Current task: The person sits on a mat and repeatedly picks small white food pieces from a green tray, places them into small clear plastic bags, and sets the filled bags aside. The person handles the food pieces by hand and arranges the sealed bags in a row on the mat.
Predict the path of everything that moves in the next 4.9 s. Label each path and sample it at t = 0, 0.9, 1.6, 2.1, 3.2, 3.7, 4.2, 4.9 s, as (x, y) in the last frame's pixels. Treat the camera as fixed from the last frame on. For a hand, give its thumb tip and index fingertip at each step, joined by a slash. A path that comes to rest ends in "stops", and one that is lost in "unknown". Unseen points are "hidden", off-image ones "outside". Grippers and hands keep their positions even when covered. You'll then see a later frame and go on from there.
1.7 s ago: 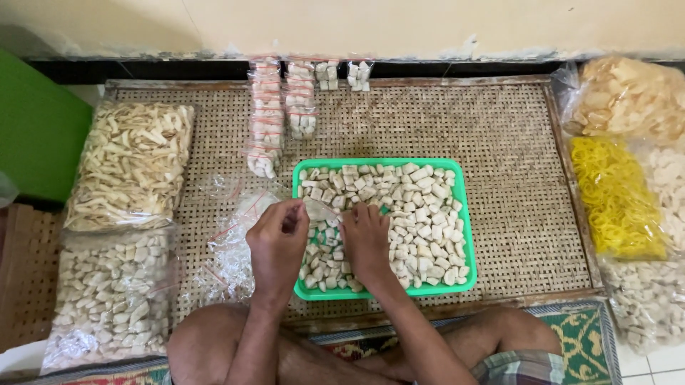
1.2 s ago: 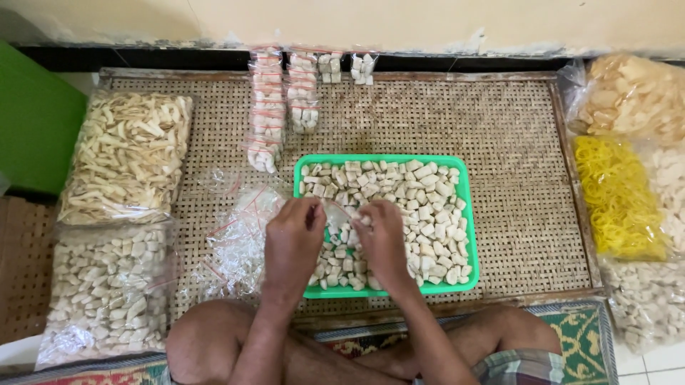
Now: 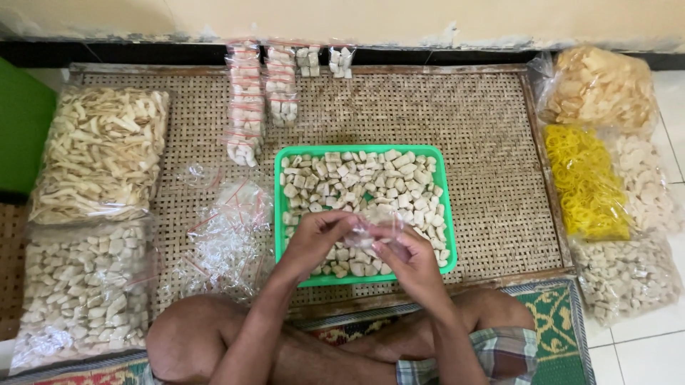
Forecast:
small clear plastic bag: (372, 228) (373, 230) (362, 235) (316, 198) (351, 212) (347, 216) (347, 227) (366, 251)
small white food piece: hidden hidden hidden hidden (370, 208) (368, 218) (356, 228) (353, 246)
left hand: (354, 221)/(361, 217) (353, 231)/(361, 230) (352, 236)/(355, 225) (288, 192)/(300, 198) (330, 208)/(336, 203) (356, 230)/(344, 203) (360, 236)/(351, 216) (363, 256)/(370, 230)
right hand: (373, 248)/(368, 230) (380, 250)/(372, 249) (367, 252)/(351, 245) (352, 178)/(350, 171) (367, 216)/(373, 205) (371, 223)/(375, 219) (362, 239)/(363, 231) (385, 264)/(360, 254)

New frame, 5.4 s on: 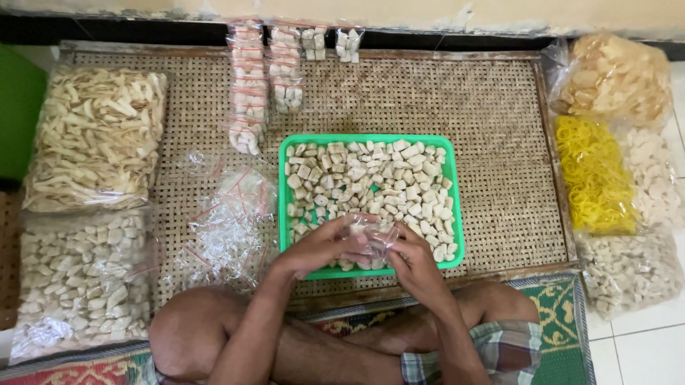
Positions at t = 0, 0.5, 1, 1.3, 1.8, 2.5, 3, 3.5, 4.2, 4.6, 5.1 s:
small clear plastic bag: (370, 238) (366, 241) (343, 196) (318, 183) (316, 183) (325, 190) (346, 210) (340, 216) (363, 233) (371, 241) (371, 242)
small white food piece: hidden hidden hidden hidden hidden hidden (371, 212) (349, 227) (360, 221) hidden hidden
left hand: (367, 238)/(374, 217) (357, 223)/(375, 228) (313, 187)/(330, 188) (286, 182)/(303, 180) (284, 180)/(299, 183) (294, 185)/(308, 182) (323, 200)/(337, 197) (332, 205)/(334, 205) (358, 235)/(355, 217) (360, 232)/(373, 218) (357, 233)/(370, 213)
right hand: (382, 245)/(363, 245) (384, 253)/(389, 269) (393, 208)/(387, 192) (353, 233)/(343, 227) (331, 234)/(332, 232) (328, 219)/(324, 216) (382, 218)/(376, 209) (361, 230)/(356, 220) (384, 253)/(369, 235) (388, 255)/(375, 241) (395, 253)/(380, 242)

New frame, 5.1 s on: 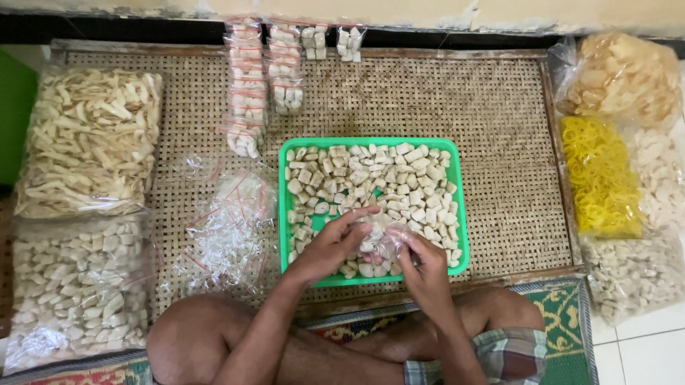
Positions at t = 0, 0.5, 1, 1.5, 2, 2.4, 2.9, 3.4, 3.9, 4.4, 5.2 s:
left hand: (365, 228)/(377, 208) (375, 233)/(387, 217) (369, 225)/(381, 225) (363, 222)/(378, 218) (374, 232)/(389, 224) (372, 228)/(383, 223) (365, 241)/(382, 208) (372, 244)/(376, 244) (365, 232)/(375, 235) (363, 229)/(378, 218) (362, 227)/(380, 219)
right hand: (402, 248)/(387, 237) (402, 252)/(392, 228) (397, 254)/(385, 229) (403, 257)/(386, 242) (407, 251)/(388, 250) (402, 255)/(386, 258) (406, 272)/(398, 280) (405, 252)/(414, 269) (400, 253)/(407, 270) (396, 247)/(398, 255) (398, 254)/(403, 272)

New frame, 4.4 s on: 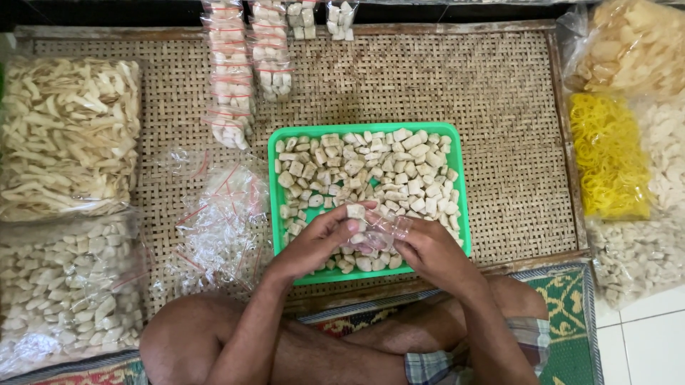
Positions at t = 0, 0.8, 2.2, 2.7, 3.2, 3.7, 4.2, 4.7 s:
small clear plastic bag: (376, 228) (376, 231) (314, 177) (329, 182) (339, 192) (331, 198) (337, 206) (340, 209)
small white food piece: hidden hidden hidden (351, 208) (364, 191) (350, 195) (344, 205) hidden
left hand: (354, 221)/(371, 209) (353, 219)/(373, 209) (288, 171)/(299, 170) (305, 175)/(311, 173) (342, 196)/(334, 184) (354, 217)/(342, 184) (342, 197)/(346, 190) (338, 193)/(345, 197)
right hand: (390, 238)/(392, 247) (391, 246)/(397, 265) (338, 228)/(327, 219) (348, 221)/(349, 210) (361, 204)/(368, 192) (359, 207)/(359, 192) (358, 211)/(347, 192) (365, 228)/(341, 205)

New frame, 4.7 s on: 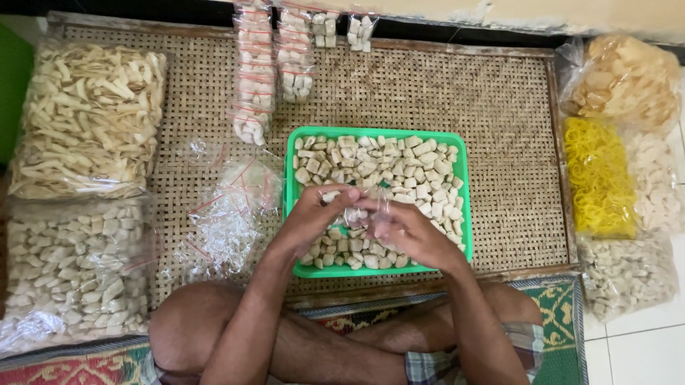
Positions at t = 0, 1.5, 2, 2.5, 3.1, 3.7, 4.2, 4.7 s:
small clear plastic bag: (359, 206) (361, 195) (361, 205) (356, 215) (356, 211) (345, 192) (348, 196) (358, 203)
small white food piece: hidden (367, 236) (379, 203) (366, 214) hidden hidden hidden hidden
left hand: (360, 190)/(364, 195) (348, 204)/(346, 194) (358, 219)/(362, 203) (361, 218)/(363, 200) (369, 214)/(363, 190) (335, 177)/(337, 177) (342, 188)/(343, 178) (348, 186)/(353, 190)
right hand: (381, 226)/(358, 203) (371, 248)/(364, 233) (386, 213)/(387, 204) (378, 219)/(370, 211) (380, 215)/(366, 205) (347, 243)/(340, 238) (331, 249)/(329, 243) (393, 219)/(399, 210)

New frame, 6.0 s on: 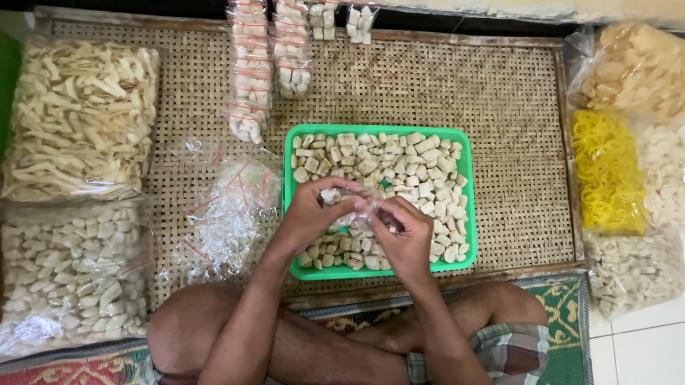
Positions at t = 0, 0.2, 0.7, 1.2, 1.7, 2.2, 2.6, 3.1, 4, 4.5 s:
small clear plastic bag: (351, 207) (354, 209) (359, 207) (353, 211) (354, 205) (356, 203) (341, 173) (343, 183) (351, 191) (358, 198)
small white food piece: (375, 203) (368, 199) (364, 197) (351, 199) (348, 193) (347, 191) hidden hidden hidden hidden
small white food piece: hidden hidden hidden hidden hidden hidden hidden (379, 204) (368, 183) (372, 184)
left hand: (364, 204)/(359, 184) (364, 208)/(364, 185) (345, 181)/(366, 185) (363, 207)/(363, 188) (358, 202)/(358, 169) (358, 202)/(354, 187) (332, 175)/(331, 158) (335, 178)/(338, 163) (365, 194)/(354, 172) (372, 208)/(368, 178)
right hand: (366, 215)/(365, 202) (376, 210)/(373, 205) (372, 205)/(370, 200) (377, 211)/(364, 206) (375, 215)/(367, 196) (380, 215)/(368, 197) (345, 217)/(344, 216) (378, 207)/(377, 202) (370, 188)/(374, 183) (381, 192)/(382, 196)

